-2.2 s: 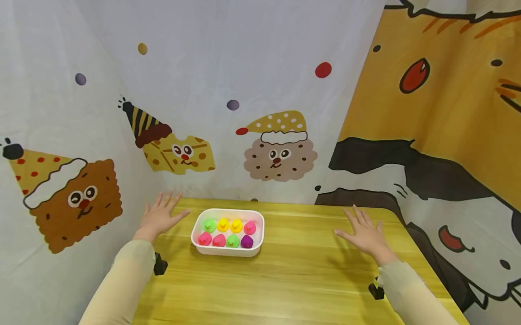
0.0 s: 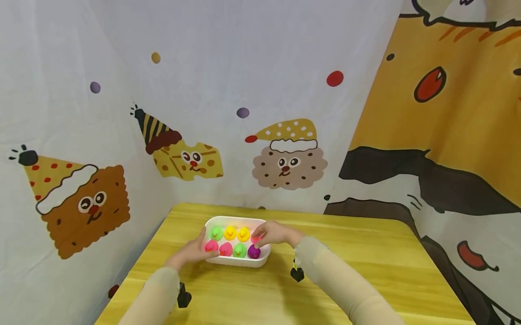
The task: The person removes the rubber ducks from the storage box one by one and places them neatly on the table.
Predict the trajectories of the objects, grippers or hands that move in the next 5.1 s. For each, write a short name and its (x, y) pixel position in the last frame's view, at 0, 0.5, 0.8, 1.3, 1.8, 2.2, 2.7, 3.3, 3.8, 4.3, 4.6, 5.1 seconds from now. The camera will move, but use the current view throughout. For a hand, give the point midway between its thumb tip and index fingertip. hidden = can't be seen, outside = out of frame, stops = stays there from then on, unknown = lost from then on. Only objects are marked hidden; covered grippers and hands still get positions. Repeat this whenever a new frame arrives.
purple rubber duck: (254, 252) (254, 252) (254, 252) (253, 252) (253, 252) (252, 250) (257, 239) (270, 232) (286, 230) (292, 231) (294, 233) (293, 238)
right hand: (255, 244) (252, 248) (253, 250) (254, 252) (254, 253) (254, 251) (259, 241) (271, 234) (286, 232) (294, 233) (295, 236) (294, 240)

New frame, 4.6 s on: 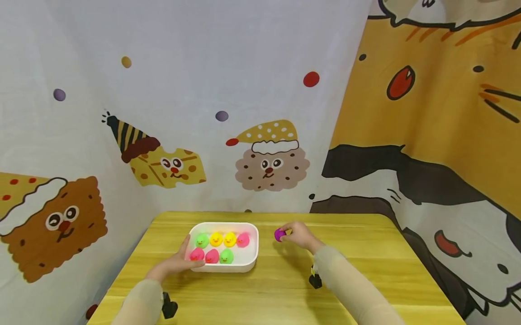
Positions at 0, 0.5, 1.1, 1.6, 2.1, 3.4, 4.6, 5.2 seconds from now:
right hand: (281, 237) (281, 241) (278, 245) (277, 244) (272, 232) (239, 235) (242, 242) (241, 242)

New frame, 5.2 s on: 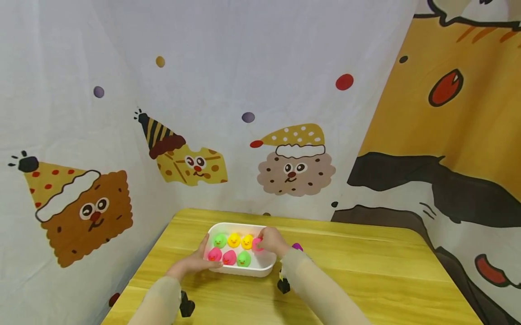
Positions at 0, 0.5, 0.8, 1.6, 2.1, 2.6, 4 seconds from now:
pink rubber duck: (258, 244) (257, 238) (258, 236) (281, 230) (291, 229) (298, 230) (318, 246)
right hand: (259, 246) (257, 242) (258, 240) (282, 232) (292, 231) (299, 233) (319, 245)

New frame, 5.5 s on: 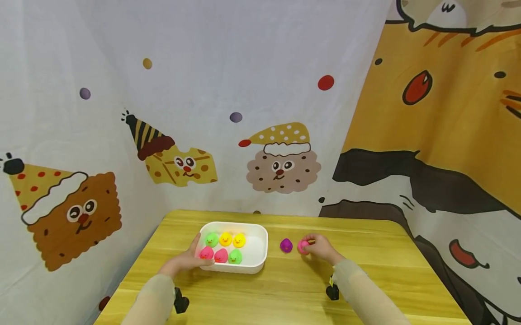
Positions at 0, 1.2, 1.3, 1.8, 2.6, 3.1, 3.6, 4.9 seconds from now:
green rubber duck: (235, 257) (235, 257) (235, 257) (235, 257) (235, 257) (235, 257) (235, 257) (250, 239)
right hand: (305, 247) (289, 235) (284, 235) (256, 235) (234, 253) (232, 257) (233, 257) (248, 239)

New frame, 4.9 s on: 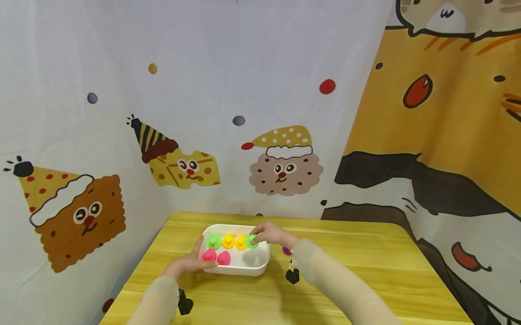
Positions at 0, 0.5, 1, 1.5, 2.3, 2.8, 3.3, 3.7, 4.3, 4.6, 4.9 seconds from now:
green rubber duck: (252, 241) (269, 236) (285, 238) (303, 239) (321, 245) (324, 250) stops
right hand: (251, 241) (268, 235) (286, 237) (304, 239) (322, 245) (326, 250) (326, 251) (320, 237) (271, 224) (252, 225) (247, 229)

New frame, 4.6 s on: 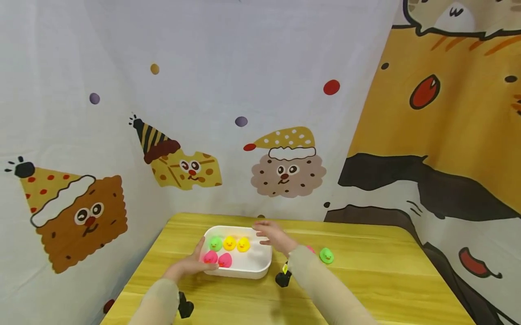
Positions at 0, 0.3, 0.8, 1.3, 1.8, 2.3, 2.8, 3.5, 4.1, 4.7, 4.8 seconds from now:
yellow rubber duck: (243, 245) (243, 245) (243, 245) (243, 245) (243, 245) (243, 245) (243, 245) (243, 241) (248, 235) (260, 229) (263, 228)
right hand: (254, 227) (249, 231) (247, 236) (243, 240) (242, 243) (243, 245) (243, 246) (243, 239) (250, 233) (263, 227) (265, 226)

